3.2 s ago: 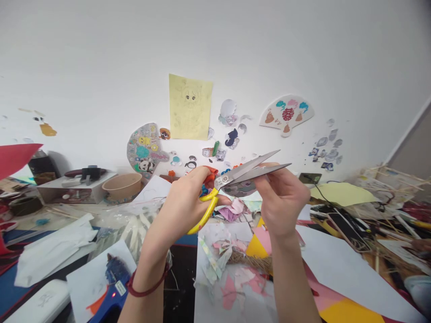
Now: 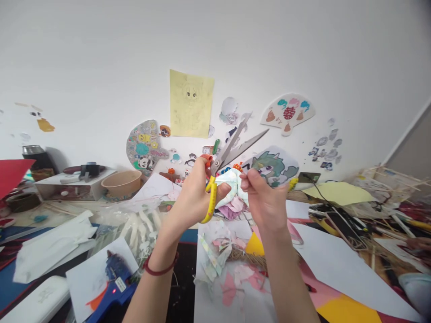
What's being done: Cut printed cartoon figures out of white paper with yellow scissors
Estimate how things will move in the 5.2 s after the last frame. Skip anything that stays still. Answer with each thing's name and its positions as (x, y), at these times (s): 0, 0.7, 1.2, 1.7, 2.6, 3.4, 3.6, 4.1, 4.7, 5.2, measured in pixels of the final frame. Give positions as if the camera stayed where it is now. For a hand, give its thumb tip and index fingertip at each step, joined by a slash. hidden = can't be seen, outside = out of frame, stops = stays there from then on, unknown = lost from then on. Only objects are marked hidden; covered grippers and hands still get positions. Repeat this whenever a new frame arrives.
yellow and red handled scissors: (216, 166) (243, 180) (244, 179) (245, 180) (245, 181) (243, 184) stops
paper printed with green cartoon dragon: (271, 169) (292, 170) (289, 172) (289, 172) (302, 173) (330, 177) (337, 179) (343, 180) (340, 181) (336, 181)
left hand: (231, 182)/(218, 170) (251, 190)/(241, 177) (256, 189)/(241, 182) (255, 188)/(240, 185) (252, 191)/(237, 186) (252, 195)/(230, 189) (248, 195)/(228, 191) (246, 197)/(227, 196) (241, 202)/(228, 189) (244, 198)/(224, 194)
right hand: (247, 168)/(254, 171) (271, 167)/(271, 154) (272, 168)/(266, 154) (273, 169)/(270, 156) (276, 167)/(278, 154) (283, 172)/(302, 164) (285, 172)/(310, 165) (291, 173)/(322, 160) (283, 179)/(304, 170) (281, 177)/(303, 168)

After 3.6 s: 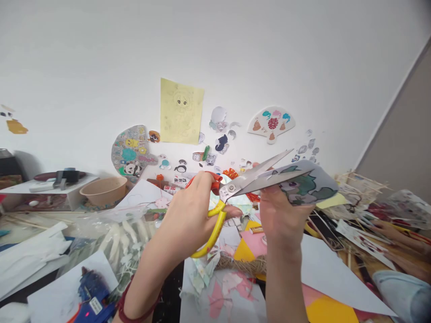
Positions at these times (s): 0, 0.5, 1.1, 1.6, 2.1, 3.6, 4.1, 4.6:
yellow and red handled scissors: (229, 190) (229, 191) (230, 192) (227, 191) (225, 191) (225, 190) (223, 188) (221, 184)
paper printed with green cartoon dragon: (303, 184) (307, 185) (305, 186) (302, 185) (298, 183) (296, 182) (288, 182) (275, 180)
left hand: (231, 200)/(213, 197) (229, 202)/(212, 201) (226, 207)/(213, 195) (228, 203)/(209, 200) (226, 209)/(212, 194) (226, 204)/(212, 196) (223, 201)/(210, 195) (233, 194)/(209, 198)
right hand: (262, 178)/(282, 171) (267, 179)/(291, 168) (260, 184)/(278, 176) (259, 183)/(277, 175) (260, 183)/(280, 170) (257, 178)/(273, 180) (252, 178)/(259, 184) (249, 174)/(253, 184)

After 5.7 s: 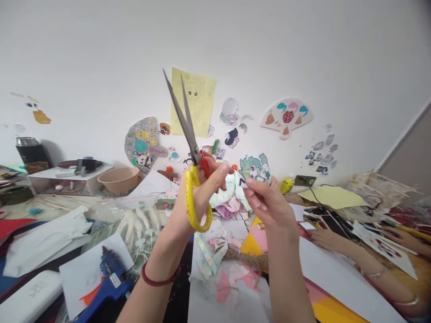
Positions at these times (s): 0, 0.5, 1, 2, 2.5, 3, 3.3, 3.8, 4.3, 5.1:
yellow and red handled scissors: (196, 157) (204, 169) (208, 170) (243, 183) (243, 184) (242, 184) (238, 186) (237, 192) (237, 188) (248, 187)
paper printed with green cartoon dragon: (255, 170) (260, 173) (270, 173) (331, 176) (324, 180) (323, 180) (319, 178) (320, 179) (310, 159) (347, 169)
left hand: (228, 163)/(220, 179) (238, 175)/(219, 176) (244, 179)/(222, 179) (241, 199)/(236, 186) (247, 198)/(238, 187) (247, 197)/(230, 192) (242, 199)/(225, 191) (238, 208)/(221, 198) (242, 200)/(230, 201) (245, 204)/(235, 188)
right hand: (243, 178)/(252, 191) (239, 190)/(245, 193) (241, 186)/(243, 192) (277, 170)/(300, 150) (265, 173)/(288, 149) (264, 173)/(285, 151) (265, 177)/(282, 157) (269, 188)/(289, 179) (265, 177)/(263, 184) (274, 179)/(280, 171)

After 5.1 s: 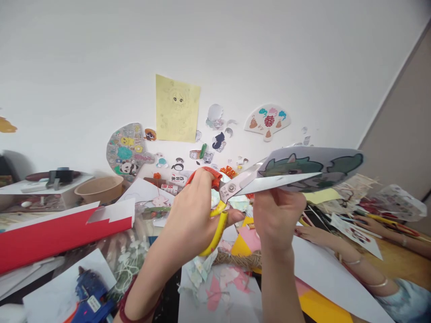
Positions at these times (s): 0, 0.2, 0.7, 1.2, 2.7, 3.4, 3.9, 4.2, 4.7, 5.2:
yellow and red handled scissors: (229, 190) (230, 191) (228, 191) (225, 194) hidden (229, 192) (229, 191) (228, 190) (225, 195) (228, 200)
paper printed with green cartoon dragon: (304, 170) (305, 170) (304, 169) (293, 166) (277, 149) (296, 150) (300, 152) (296, 152) (282, 154) (294, 155)
left hand: (227, 207)/(217, 191) (227, 206)/(217, 194) (227, 205)/(216, 192) (226, 207)/(209, 198) unknown
right hand: (249, 182)/(253, 174) (248, 183)/(254, 173) (247, 182)/(251, 176) (250, 189)/(257, 180) (250, 183)/(252, 183) (250, 185)/(255, 186) (249, 184)/(253, 184) (249, 184)/(252, 184) (260, 191)/(258, 193) (266, 192)/(262, 195)

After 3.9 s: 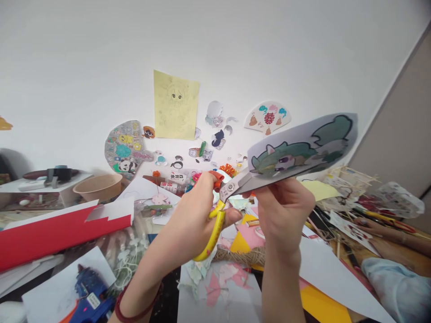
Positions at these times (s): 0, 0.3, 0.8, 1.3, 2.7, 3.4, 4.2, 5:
yellow and red handled scissors: (228, 189) (228, 188) (225, 193) (228, 198) (228, 204) (228, 200) (225, 198) (220, 187)
paper printed with green cartoon dragon: (302, 149) (298, 148) (283, 151) (296, 151) (273, 155) (285, 147) (276, 145) (276, 156)
left hand: (230, 206)/(222, 194) (233, 203)/(220, 198) (223, 209)/(210, 200) (225, 214)/(211, 205) (223, 220)/(210, 213) (227, 215)/(209, 210) (218, 213)/(208, 206) (220, 201)/(205, 191)
right hand: (249, 182)/(254, 182) (249, 182)/(252, 181) (260, 189)/(258, 191) (267, 190)/(263, 193) (274, 188)/(269, 203) (268, 188)/(262, 200) (267, 187)/(266, 191) (252, 182)/(253, 185)

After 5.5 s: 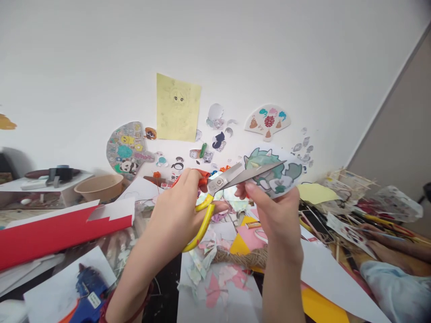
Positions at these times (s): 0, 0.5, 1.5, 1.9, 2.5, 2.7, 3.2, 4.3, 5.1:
yellow and red handled scissors: (216, 185) (214, 185) (216, 191) (215, 193) (214, 192) (213, 191) (215, 192) (217, 192) (223, 193)
paper printed with green cartoon dragon: (271, 170) (267, 177) (271, 186) (271, 185) (263, 186) (261, 188) (263, 188) (264, 189) (270, 192)
left hand: (218, 196)/(202, 190) (218, 194)/(200, 188) (221, 206)/(199, 188) (216, 204)/(195, 190) (216, 202)/(194, 192) (219, 200)/(196, 189) (216, 201)/(198, 192) (204, 205)/(199, 196) (223, 201)/(205, 202)
right hand: (247, 183)/(248, 183) (246, 185)/(249, 180) (256, 185)/(266, 198) (253, 185)/(267, 198) (247, 185)/(255, 197) (245, 186)/(250, 195) (242, 186)/(245, 191) (244, 185)/(249, 192) (250, 182)/(254, 200)

